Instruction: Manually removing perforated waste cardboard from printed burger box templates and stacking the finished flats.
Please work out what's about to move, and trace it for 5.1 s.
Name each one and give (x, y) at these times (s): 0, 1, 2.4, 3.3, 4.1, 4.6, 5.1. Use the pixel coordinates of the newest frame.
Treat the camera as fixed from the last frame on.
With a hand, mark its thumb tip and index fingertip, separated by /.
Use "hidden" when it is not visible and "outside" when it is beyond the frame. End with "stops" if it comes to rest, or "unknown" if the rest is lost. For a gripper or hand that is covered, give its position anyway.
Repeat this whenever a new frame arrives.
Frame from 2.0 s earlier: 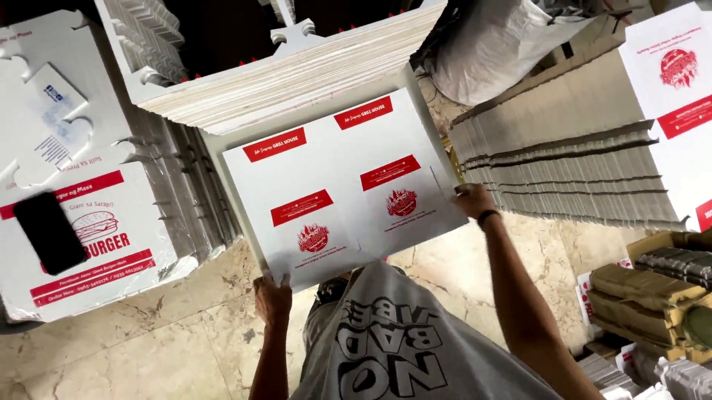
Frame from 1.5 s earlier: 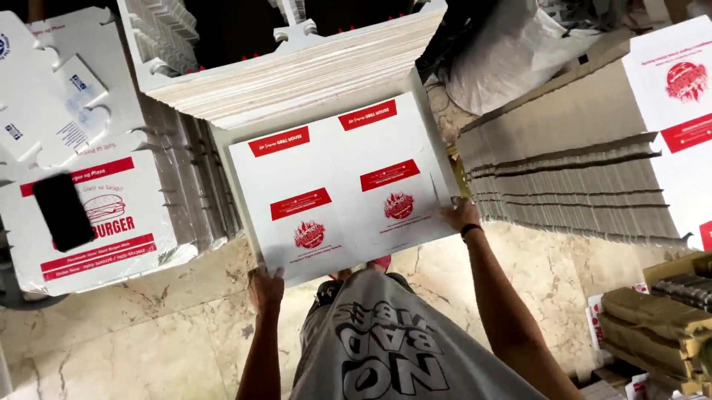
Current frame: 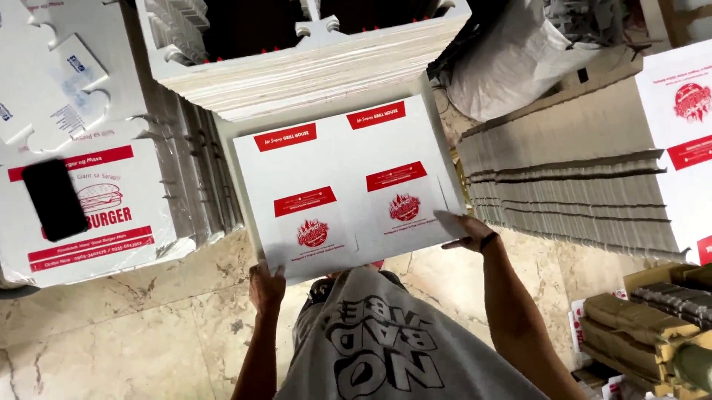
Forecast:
white cardboard box template sheet with red Grill House print: (350, 190) (360, 235) (346, 204) (348, 206) (347, 204) stops
left hand: (282, 267)/(267, 265) (265, 322)/(246, 305) (417, 259)/(416, 211) (414, 220)/(416, 183) (405, 197)/(401, 157) (404, 193)/(411, 159) (419, 192)/(417, 160)
right hand: (449, 214)/(444, 213) (476, 258)/(483, 224) (434, 255)/(436, 265) (438, 238)/(439, 242) (435, 187)/(437, 205) (418, 166)/(422, 189) (425, 163)/(432, 179)

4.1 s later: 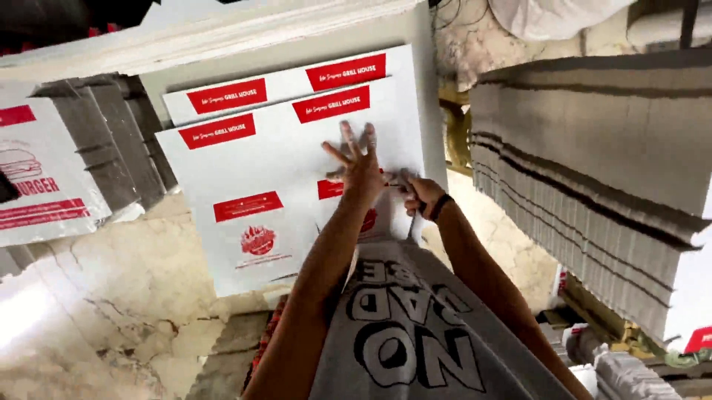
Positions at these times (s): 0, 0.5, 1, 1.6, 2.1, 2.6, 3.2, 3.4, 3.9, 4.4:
white cardboard box template sheet with red Grill House print: (296, 183) (296, 184) (295, 182) (296, 185) (296, 186) (296, 184) (295, 185) (297, 184) (283, 197) (290, 193)
left hand: (369, 177)/(369, 127) (368, 174)/(382, 131) (384, 175)/(389, 134) (298, 246)/(298, 212) (290, 250)/(279, 213) (276, 262)/(268, 219) (258, 254)/(272, 219) (259, 255)/(272, 219) (194, 259)/(205, 254) (218, 263)/(224, 262)
right hand: (408, 167)/(404, 192) (383, 148)/(391, 170) (393, 145)/(401, 163) (419, 269)/(412, 263) (305, 264)/(303, 264) (263, 277)/(270, 263) (240, 283)/(240, 286) (243, 274)/(239, 272) (243, 295)/(233, 307) (226, 253)/(248, 261)

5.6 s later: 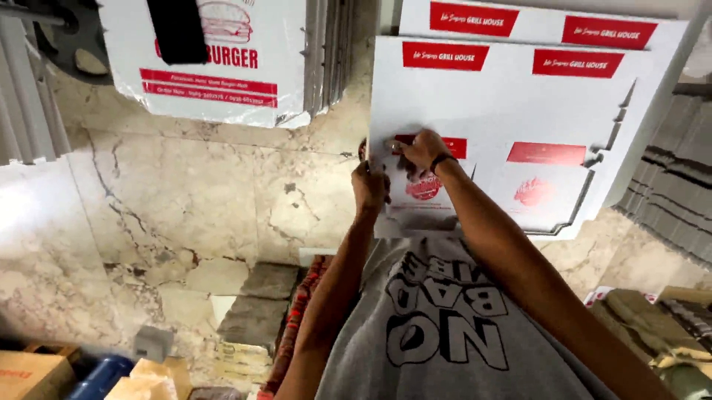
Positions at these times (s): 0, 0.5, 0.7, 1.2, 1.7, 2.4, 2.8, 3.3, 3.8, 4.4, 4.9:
left hand: (373, 158)/(386, 170) (367, 138)/(382, 157) (375, 127)/(389, 146) (409, 141)/(416, 135) (377, 191)/(378, 188) (384, 246)/(382, 242) (477, 234)/(472, 228) (469, 230)/(470, 220) (460, 149)/(445, 103) (455, 148)/(444, 98) (498, 167)/(481, 169)
right hand: (385, 143)/(401, 166) (384, 144)/(403, 160) (383, 153)/(399, 147) (403, 113)/(410, 113) (496, 180)/(500, 195) (486, 221)/(475, 220) (486, 225)/(477, 222) (481, 170)/(476, 192) (489, 158)/(467, 180) (492, 165)/(473, 185) (479, 184)/(484, 185)

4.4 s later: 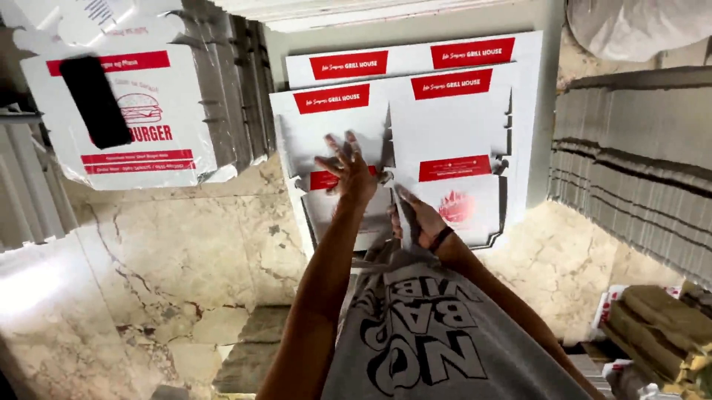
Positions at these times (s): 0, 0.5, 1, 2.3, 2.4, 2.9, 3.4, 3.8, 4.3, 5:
left hand: (372, 179)/(350, 138) (402, 192)/(396, 194) (399, 174)/(412, 193) (411, 162)/(419, 187) (415, 198)/(411, 210) (349, 286)/(358, 259) (329, 267)/(339, 262) (314, 216)/(288, 190) (307, 202)/(291, 186) (311, 219)/(289, 196)
right hand: (399, 191)/(388, 211) (395, 209)/(412, 208) (406, 181)/(430, 191) (417, 184)/(421, 170) (444, 172)/(451, 187) (481, 250)/(474, 265) (442, 242)/(440, 238) (429, 232)/(423, 232) (419, 241)/(411, 237) (409, 225)/(396, 227)

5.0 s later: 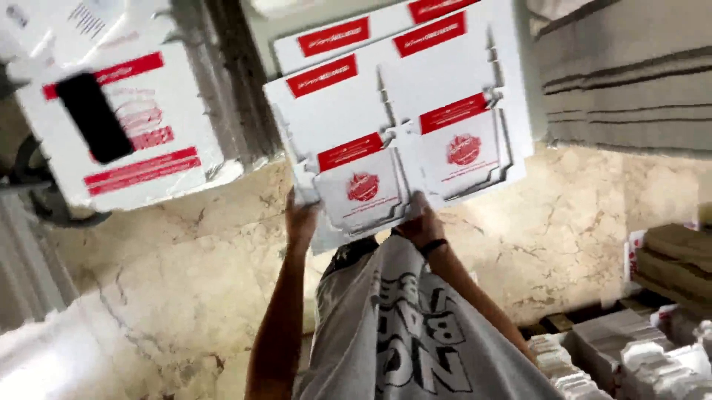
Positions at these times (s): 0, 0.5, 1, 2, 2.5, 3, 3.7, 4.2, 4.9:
white cardboard box template sheet with red Grill House print: (398, 120) (406, 141) (436, 153) (409, 124) (395, 126) (423, 116) (429, 114) (421, 119) (420, 122)
left hand: (326, 199)/(298, 185) (364, 115)/(350, 78) (423, 92)/(431, 83) (397, 209)/(392, 203) (382, 203)/(380, 202) (514, 122)/(534, 106) (524, 109)/(526, 105) (516, 92)/(537, 83) (523, 144)/(501, 100)
right hand: (420, 195)/(408, 203) (442, 196)/(438, 194) (481, 223)/(482, 218) (375, 60)/(375, 37) (470, 113)/(474, 91) (570, 111)/(570, 106) (517, 78)/(518, 77) (539, 65)/(514, 78) (521, 166)/(514, 174)

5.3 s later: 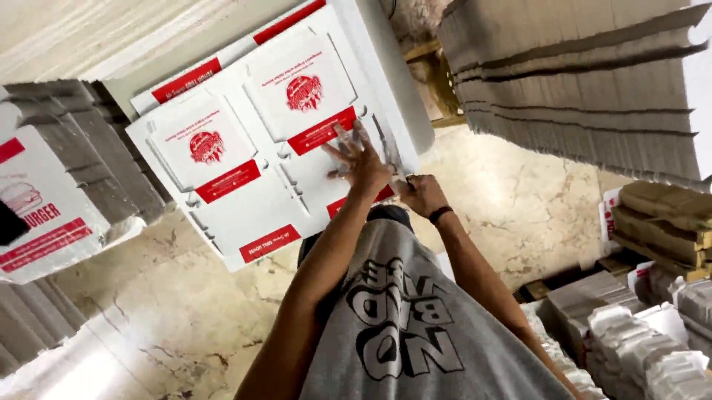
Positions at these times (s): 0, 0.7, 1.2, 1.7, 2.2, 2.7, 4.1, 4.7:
left hand: (384, 170)/(356, 122) (375, 179)/(367, 132) (377, 179)/(365, 129) (370, 178)/(366, 127) (346, 192)/(365, 159) (334, 199)/(353, 189) (319, 196)/(355, 181) (321, 194)/(356, 172)
right hand: (396, 184)/(407, 189) (404, 177)/(409, 176) (402, 178)/(400, 189) (388, 191)/(409, 207) (389, 188)/(385, 203) (340, 211)/(340, 229) (316, 213)/(323, 223) (305, 216)/(299, 240)

